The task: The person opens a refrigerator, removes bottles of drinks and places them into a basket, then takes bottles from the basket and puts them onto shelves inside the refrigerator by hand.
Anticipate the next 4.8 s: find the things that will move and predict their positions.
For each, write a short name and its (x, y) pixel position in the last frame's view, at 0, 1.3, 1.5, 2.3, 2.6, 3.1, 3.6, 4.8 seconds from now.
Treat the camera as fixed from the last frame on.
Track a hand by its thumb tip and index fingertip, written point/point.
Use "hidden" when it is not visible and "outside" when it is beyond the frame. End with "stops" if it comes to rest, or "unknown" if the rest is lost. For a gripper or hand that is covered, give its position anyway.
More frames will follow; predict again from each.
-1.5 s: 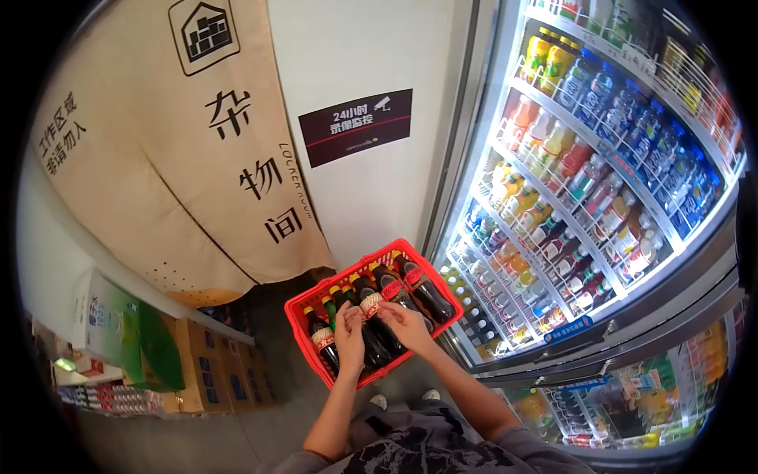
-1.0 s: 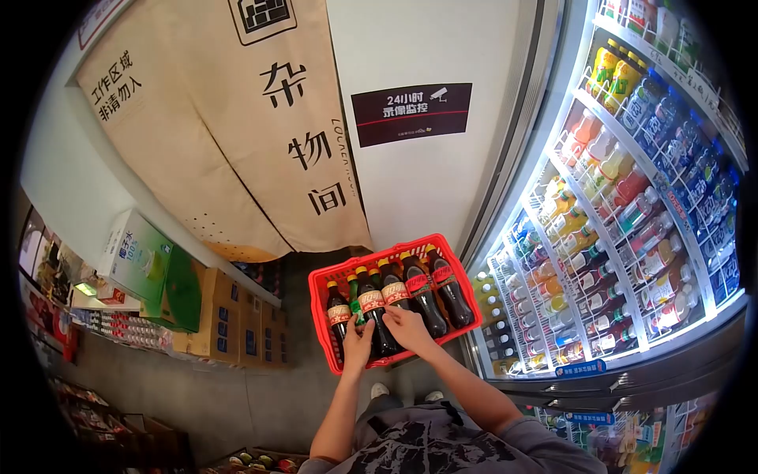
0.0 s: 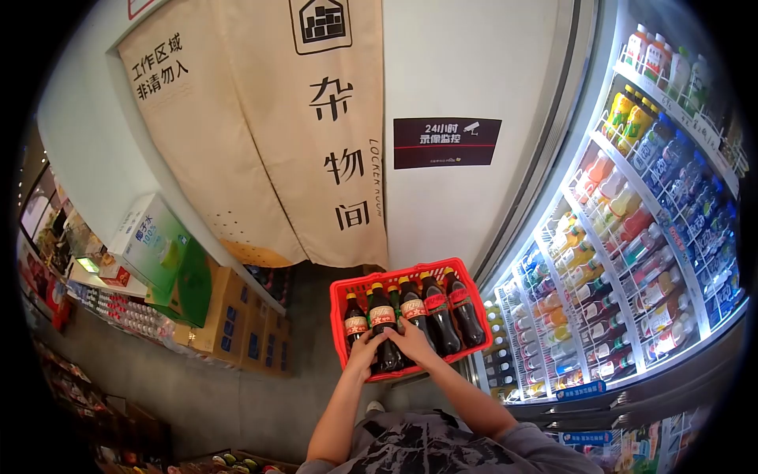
cola bottle with yellow cap and cream-red label: (384, 324) (582, 392) (612, 429) (621, 435) (600, 428) (595, 400) (615, 393) outside
left hand: (386, 334)/(378, 330) (524, 395)/(538, 365) (552, 422)/(569, 390) (563, 431)/(579, 404) (538, 428)/(557, 402) (527, 415)/(546, 391) (551, 411)/(568, 386) outside
right hand: (387, 330)/(400, 320) (529, 392)/(543, 374) (572, 424)/(595, 409) (613, 418)/(594, 422) (613, 419)/(596, 425) (614, 421)/(598, 424) (614, 421)/(596, 428) outside

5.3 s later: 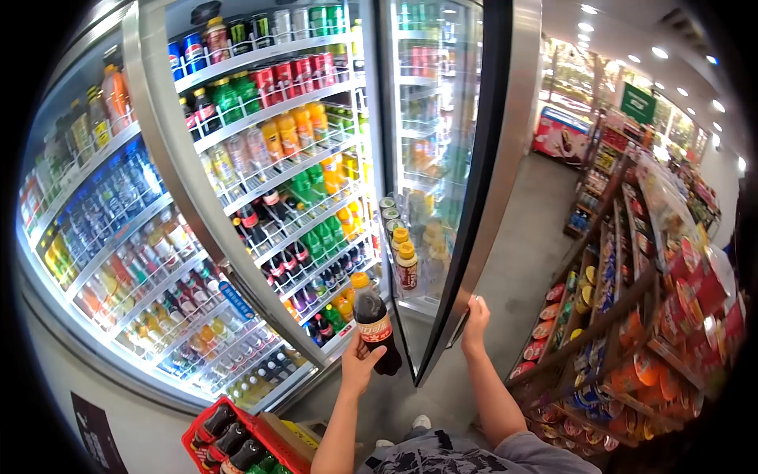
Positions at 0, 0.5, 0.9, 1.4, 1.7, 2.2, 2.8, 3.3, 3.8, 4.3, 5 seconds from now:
cola bottle with yellow cap and cream-red label: (374, 326) (403, 314) (411, 275) (375, 245) (331, 229) (301, 211) (286, 198) (280, 200) stops
glass refrigerator door with metal frame: (450, 178) (465, 180) (475, 173) (475, 157) stops
left hand: (384, 347)/(367, 323) (407, 338)/(395, 310) (415, 295)/(405, 272) (382, 261)/(369, 246) (338, 240)/(327, 231) (302, 217)/(300, 214) (290, 207)/(279, 197) (284, 206)/(272, 197) (284, 210)/(273, 204) (284, 216)/(265, 207) (316, 225)/(306, 219)
right hand: (474, 296)/(470, 310) (476, 290)/(515, 281) (489, 270)/(531, 269) (389, 238)/(388, 227) (334, 228)/(333, 221) (303, 207)/(307, 203) (291, 199)/(295, 189) (288, 202)/(287, 190) (286, 209)/(286, 194) (287, 212)/(293, 196) (327, 222)/(330, 211)

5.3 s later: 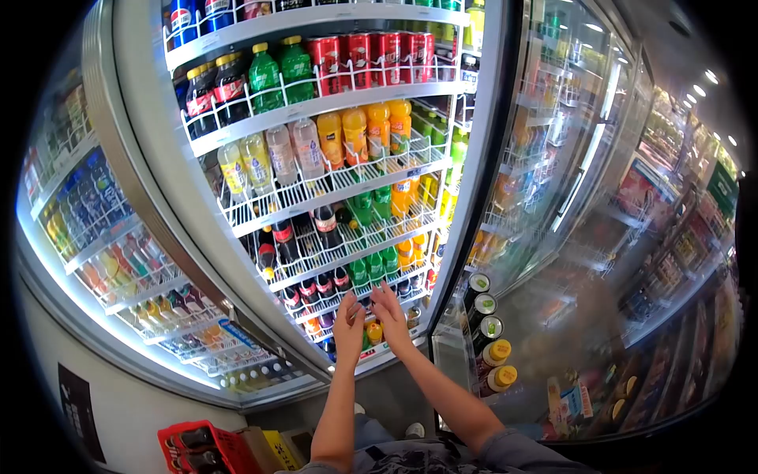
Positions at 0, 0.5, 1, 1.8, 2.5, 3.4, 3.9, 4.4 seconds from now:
left hand: (363, 312)/(350, 293) (334, 380)/(319, 362) (250, 462)/(234, 448) outside outside outside outside outside
right hand: (377, 306)/(383, 283) (363, 358)/(364, 331) (277, 428)/(273, 404) (199, 472)/(189, 462) (183, 473)/(176, 468) outside/(187, 472) outside outside

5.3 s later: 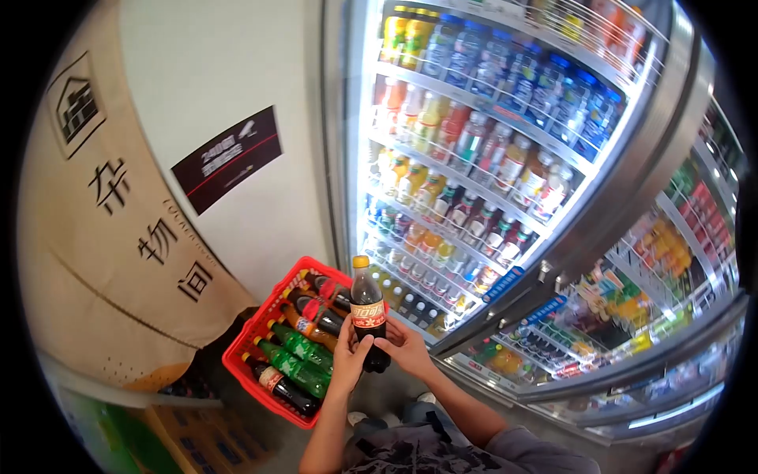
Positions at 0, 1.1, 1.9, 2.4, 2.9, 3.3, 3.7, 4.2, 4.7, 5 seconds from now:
cola bottle with yellow cap and cream-red label: (370, 315) (517, 297) (477, 317) (499, 357) (512, 426) (525, 467) outside (568, 464) (578, 407) (583, 375)
glass refrigerator door with metal frame: (628, 278) (661, 265) (656, 287) (646, 329) (631, 352) (632, 392) (634, 431) (649, 455) stops
left hand: (371, 336)/(354, 314) (525, 319)/(514, 291) (479, 338)/(472, 308) (494, 383)/(495, 348) (503, 457)/(512, 420) outside/(528, 462) outside outside/(574, 456) (567, 422)/(579, 397) (575, 391)/(581, 365)
right hand: (378, 340)/(381, 313) (559, 285)/(547, 303) (552, 315)/(539, 331) (547, 383)/(532, 398) (544, 453)/(527, 462) outside outside outside (580, 422)/(588, 410) (591, 389)/(596, 375)

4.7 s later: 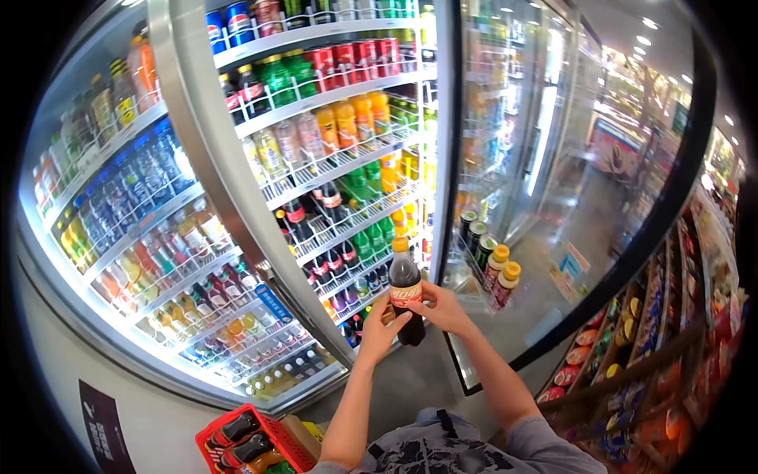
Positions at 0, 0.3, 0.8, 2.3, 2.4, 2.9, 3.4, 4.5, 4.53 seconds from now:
cola bottle with yellow cap and cream-red label: (406, 293) (376, 275) (399, 267) (349, 191) (346, 191) (341, 192) (335, 202) stops
left hand: (408, 314)/(392, 290) (381, 294)/(363, 276) (401, 284)/(386, 267) (347, 205)/(337, 186) (345, 205)/(335, 186) (343, 203)/(330, 187) (338, 210)/(327, 201) stops
right hand: (410, 305)/(408, 288) (381, 282)/(377, 266) (404, 271)/(401, 259) (351, 202)/(353, 189) (348, 200)/(349, 187) (343, 202)/(345, 186) (339, 207)/(341, 193) stops

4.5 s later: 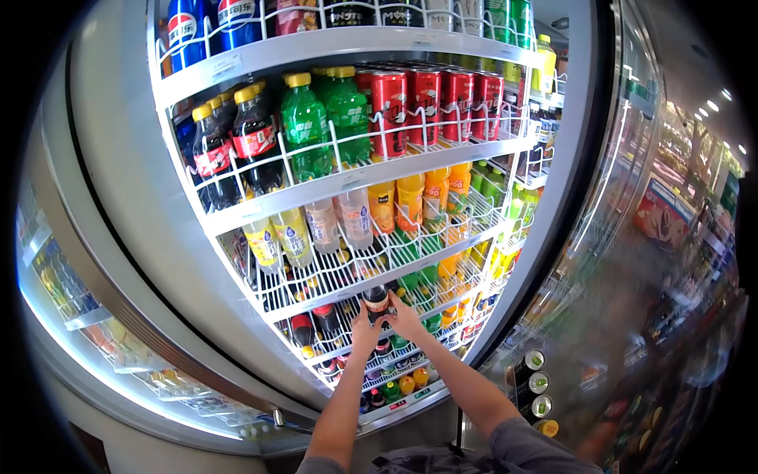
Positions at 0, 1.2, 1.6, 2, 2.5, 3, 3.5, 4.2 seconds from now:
left hand: (383, 318)/(360, 300) (374, 342)/(375, 339) (382, 351)/(381, 344) (396, 372)/(395, 363) (403, 406)/(402, 395) outside outside outside
right hand: (386, 316)/(390, 289) (395, 326)/(403, 309) (396, 343)/(399, 334) (403, 371)/(403, 364) (425, 405)/(421, 396) (439, 459)/(429, 448) outside outside

